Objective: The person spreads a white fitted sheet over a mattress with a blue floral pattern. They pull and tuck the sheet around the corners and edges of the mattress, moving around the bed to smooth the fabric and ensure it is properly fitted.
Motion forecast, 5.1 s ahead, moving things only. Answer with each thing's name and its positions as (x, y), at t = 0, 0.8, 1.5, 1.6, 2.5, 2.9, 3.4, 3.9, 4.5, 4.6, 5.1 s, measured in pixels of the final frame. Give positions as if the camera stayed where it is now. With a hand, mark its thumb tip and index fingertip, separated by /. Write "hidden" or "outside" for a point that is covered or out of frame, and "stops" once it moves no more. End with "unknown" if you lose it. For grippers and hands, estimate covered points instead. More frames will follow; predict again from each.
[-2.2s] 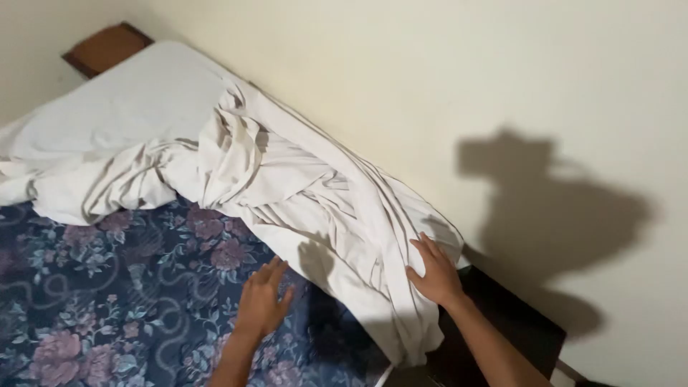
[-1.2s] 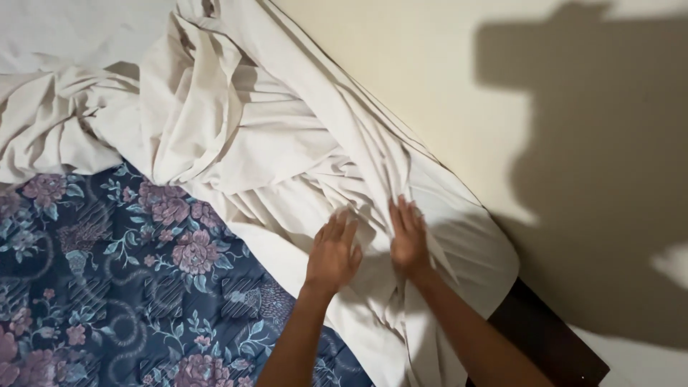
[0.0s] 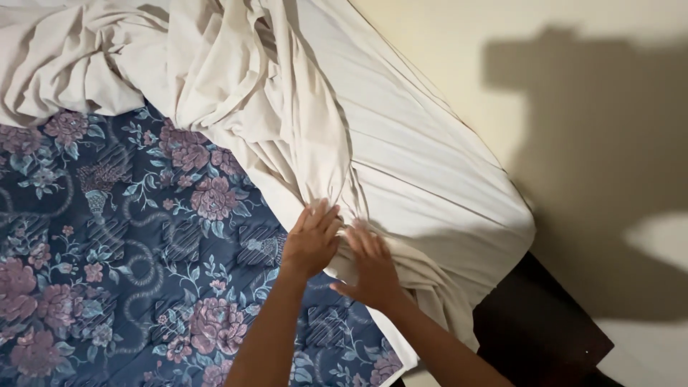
white fitted sheet: (285, 102) (292, 114) (298, 125) (298, 128) (333, 142) (329, 145) (336, 160) (329, 164) (310, 156) (301, 150) (246, 33)
left hand: (337, 239)/(339, 218) (302, 269)/(314, 248) (323, 316)/(327, 269) (344, 318)/(358, 268) (392, 310)/(397, 273) (388, 325)/(396, 308) (354, 356)/(362, 333) (383, 352)/(390, 330) outside/(357, 371) outside/(339, 379) outside
right hand: (332, 286)/(350, 231) (341, 292)/(324, 262) (344, 329)/(349, 271) (366, 329)/(379, 260) (399, 312)/(419, 264) (414, 337)/(414, 299) (380, 376)/(377, 338) (399, 373)/(400, 333) outside/(365, 371) outside/(372, 375) outside/(460, 370)

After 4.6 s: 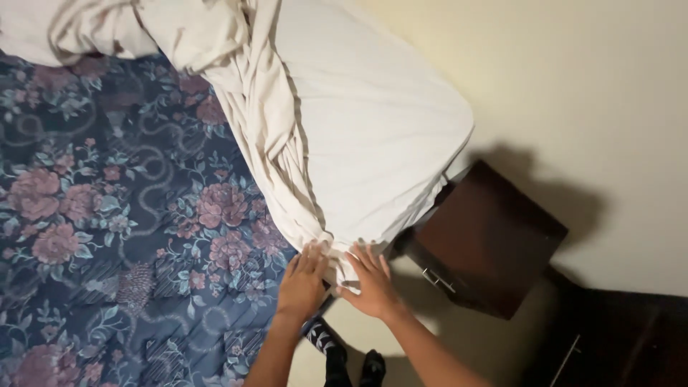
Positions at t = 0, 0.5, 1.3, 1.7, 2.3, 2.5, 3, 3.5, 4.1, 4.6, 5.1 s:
white fitted sheet: (290, 91) (250, 40) (250, 40) (250, 40) (250, 40) (257, 49) (268, 78) (276, 85) (257, 83) (246, 80) (262, 72)
left hand: (318, 280)/(324, 257) (216, 272)/(223, 233) (69, 165)/(70, 121) (113, 127)/(117, 96) (213, 114)/(218, 94) (240, 106)/(241, 85) (273, 117)/(286, 109) (256, 112)/(259, 102) (195, 143)/(198, 133) (162, 147)/(166, 127) (183, 113)/(141, 74)
right hand: (340, 290)/(347, 253) (372, 241)/(388, 195) (281, 150)/(297, 99) (261, 127)/(274, 87) (246, 115)/(276, 78) (246, 118)/(278, 79) (252, 141)/(279, 102) (276, 148)/(267, 118) (220, 158)/(202, 131) (175, 144)/(173, 120) (190, 97)/(145, 67)

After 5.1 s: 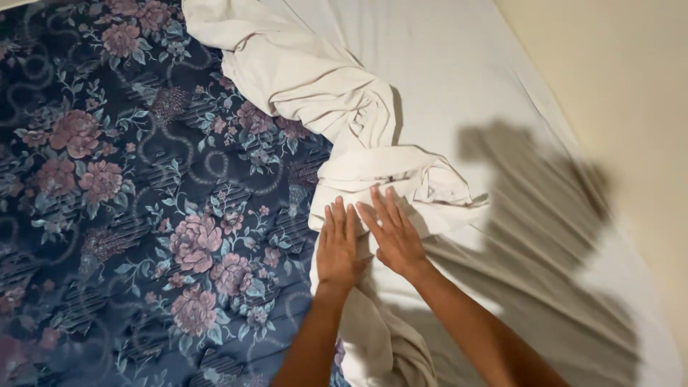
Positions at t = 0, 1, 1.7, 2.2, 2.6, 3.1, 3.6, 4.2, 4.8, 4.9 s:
white fitted sheet: (430, 177) (429, 182) (386, 176) (394, 184) (394, 184) (394, 184) (394, 184) (394, 184) (394, 184) (446, 351)
left hand: (367, 259)/(349, 204) (360, 237)/(349, 213) (248, 275)/(237, 247) (212, 317)/(195, 284) outside/(171, 347) outside outside outside outside outside
right hand: (383, 244)/(359, 203) (375, 228)/(353, 207) (266, 265)/(240, 241) (318, 289)/(306, 250) (404, 347)/(406, 296) outside outside outside outside outside

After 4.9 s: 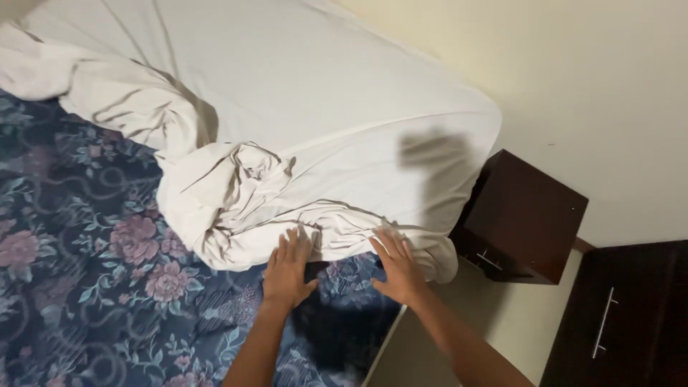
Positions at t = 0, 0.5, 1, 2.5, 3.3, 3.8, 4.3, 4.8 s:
white fitted sheet: (279, 145) (291, 159) (291, 156) (297, 158) (290, 134) (270, 121) stops
left hand: (315, 285)/(306, 236) (354, 260)/(345, 219) (350, 245)/(351, 222) (405, 290)/(408, 272) (386, 353)/(381, 320) outside outside unknown
right hand: (373, 282)/(371, 237) (363, 260)/(360, 219) (373, 248)/(361, 220) (425, 295)/(414, 271) (422, 358)/(421, 321) outside outside outside

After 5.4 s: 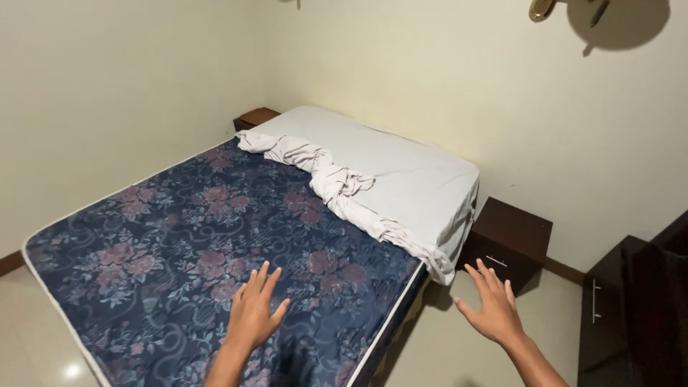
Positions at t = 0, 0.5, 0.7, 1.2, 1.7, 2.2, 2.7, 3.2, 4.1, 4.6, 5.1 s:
left hand: (286, 302)/(277, 266) (225, 377)/(214, 331) outside/(169, 352) outside outside outside outside outside outside outside (34, 132)/(44, 123)
right hand: (457, 301)/(467, 265) (440, 363)/(452, 318) (410, 371)/(423, 324) (277, 366)/(292, 320) (195, 333)/(209, 294) (126, 276)/(135, 243) (92, 240)/(103, 211) (62, 199)/(75, 175) (79, 156)/(87, 139) (81, 148)/(91, 133) (113, 145)/(125, 131)

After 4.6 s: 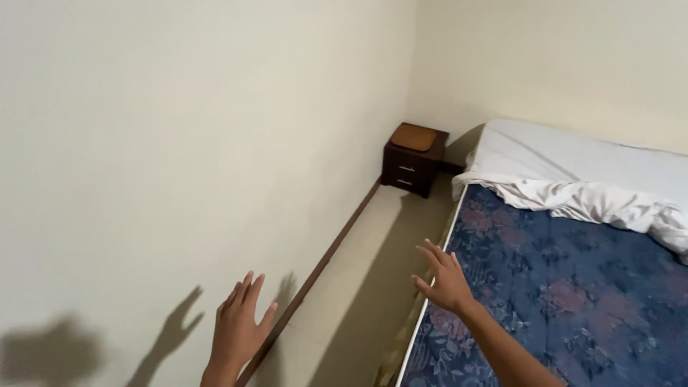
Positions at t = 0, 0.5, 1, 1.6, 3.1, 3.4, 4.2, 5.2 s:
white fitted sheet: (586, 183) (586, 183) (586, 183) (586, 183) (586, 183) (586, 183) (549, 188) (541, 189)
left hand: (273, 305)/(260, 275) (308, 259)/(303, 233) (371, 205)/(370, 184) (402, 169)/(408, 154) (475, 184)/(483, 174) (472, 207)/(478, 197) (493, 244)/(493, 226) (476, 248)/(481, 245)
right hand: (416, 279)/(420, 247) (448, 259)/(459, 231) (488, 236)/(505, 213) (514, 231)/(540, 217) (525, 227)/(546, 211) (506, 234)/(523, 217) (501, 244)/(505, 226) (493, 248)/(496, 238)

